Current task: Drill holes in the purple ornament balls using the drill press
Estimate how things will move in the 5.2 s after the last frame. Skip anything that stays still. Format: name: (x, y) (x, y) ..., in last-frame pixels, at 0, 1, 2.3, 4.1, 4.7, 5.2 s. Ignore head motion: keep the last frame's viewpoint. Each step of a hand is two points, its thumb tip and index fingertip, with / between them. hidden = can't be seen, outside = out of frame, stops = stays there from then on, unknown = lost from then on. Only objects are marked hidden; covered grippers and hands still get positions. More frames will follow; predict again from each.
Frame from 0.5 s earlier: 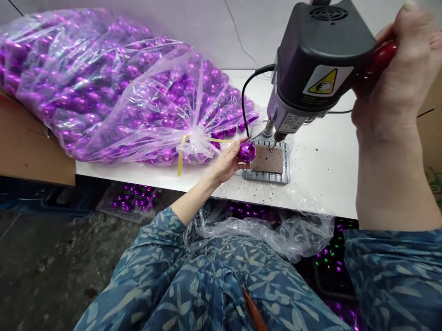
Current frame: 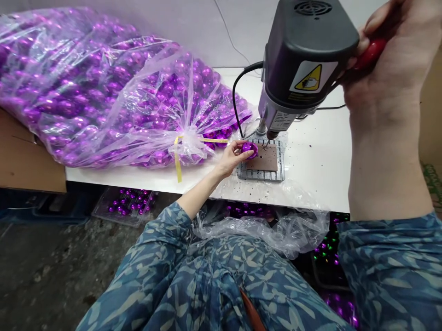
drill press lever with red handle: (369, 55) (369, 54) (334, 119) (343, 89) (344, 88) (346, 87)
purple ornament ball: (250, 150) (262, 153) (264, 152) (248, 210) hidden hidden
purple ornament ball: hidden (226, 142) (226, 142) (226, 142) (229, 141) (244, 145)
left hand: (253, 151)/(248, 141) (264, 161)/(264, 145) (268, 160)/(262, 148) (250, 227)/(257, 219) (227, 145)/(233, 135) (241, 142)/(245, 142)
right hand: outside/(374, 28) outside/(370, 39) (385, 79)/(355, 127) (376, 13)/(376, 58) unknown

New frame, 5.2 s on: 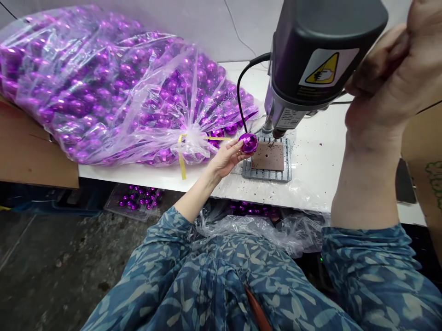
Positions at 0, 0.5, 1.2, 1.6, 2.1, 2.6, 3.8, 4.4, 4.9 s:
drill press lever with red handle: (366, 78) (365, 83) (361, 96) (358, 101) (355, 105) (341, 120) (360, 86) (362, 85) (363, 84)
purple ornament ball: (249, 143) (263, 146) (269, 151) (270, 151) (270, 151) (270, 151) (256, 207) hidden hidden
purple ornament ball: hidden hidden (216, 137) (216, 137) (216, 137) (216, 137) (216, 137) (215, 131) (249, 155)
left hand: (246, 141)/(249, 140) (266, 149)/(262, 140) (271, 161)/(267, 146) (273, 161)/(270, 145) (273, 161)/(269, 145) (273, 161)/(269, 145) (259, 220)/(262, 208) (224, 135)/(226, 129) (251, 156)/(248, 146)
right hand: outside/(395, 59) outside/(410, 53) outside/(400, 78) outside/(390, 92) (436, 44)/(389, 107) (375, 108)/(371, 134) outside/(395, 58) unknown

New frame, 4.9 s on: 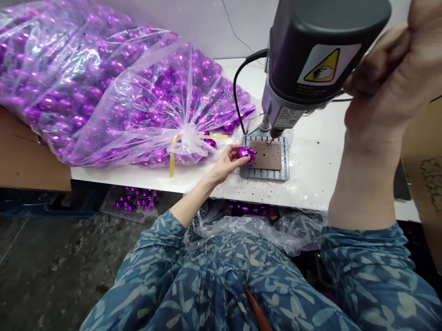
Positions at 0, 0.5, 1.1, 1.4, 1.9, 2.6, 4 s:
drill press lever with red handle: (363, 81) (361, 85) (360, 84) (359, 85) (355, 94) (334, 125) (360, 85)
purple ornament ball: (247, 154) (261, 148) (266, 150) (269, 151) (267, 150) (268, 149) hidden
left hand: (248, 156)/(246, 145) (261, 157)/(257, 139) (266, 159)/(267, 142) (269, 160)/(266, 143) (271, 158)/(266, 144) (271, 158)/(265, 144) (231, 135)/(232, 124)
right hand: outside/(403, 55) outside/(411, 49) outside/(417, 51) outside/(414, 50) (428, 4)/(409, 79) (352, 125)/(349, 143) outside/(395, 52)

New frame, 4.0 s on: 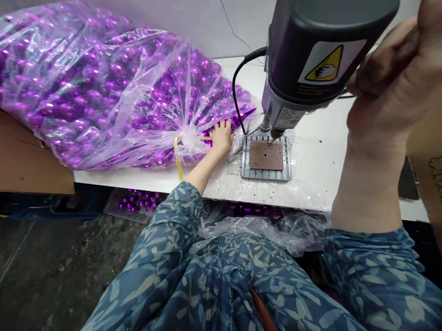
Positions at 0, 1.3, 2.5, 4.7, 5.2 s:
drill press lever with red handle: (365, 83) (369, 87) (348, 115) hidden hidden
purple ornament ball: (227, 127) (264, 151) (268, 150) hidden hidden
purple ornament ball: (208, 142) (208, 142) (208, 142) (207, 138) (227, 143)
left hand: (231, 135)/(232, 124) (269, 155)/(266, 144) (272, 157)/(267, 143) (216, 144)/(220, 142) (233, 152)/(234, 140)
right hand: outside/(402, 47) outside/(431, 42) (401, 84)/(373, 126) unknown

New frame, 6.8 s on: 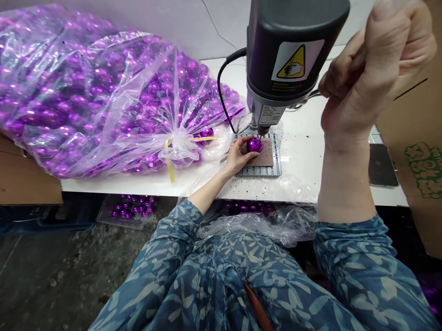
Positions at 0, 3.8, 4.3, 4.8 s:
purple ornament ball: (206, 135) (223, 145) (231, 151) (240, 161)
left hand: (259, 153)/(253, 139) (231, 147)/(220, 137) (225, 145)/(230, 143) (243, 166)/(240, 152)

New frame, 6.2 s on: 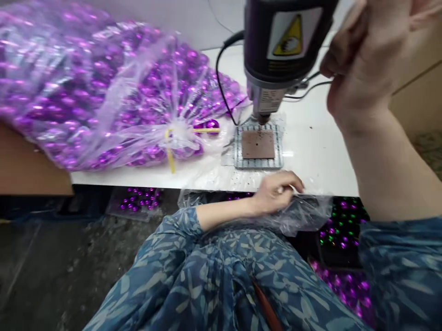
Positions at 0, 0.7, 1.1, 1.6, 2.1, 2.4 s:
purple ornament ball: (211, 127) (210, 116) (233, 134) (250, 135) (256, 138) (258, 139)
left hand: (288, 190)/(297, 193) (211, 107)/(209, 104) (230, 127)/(228, 126) (253, 136)/(249, 128) (259, 149)/(255, 133) (262, 146)/(256, 133)

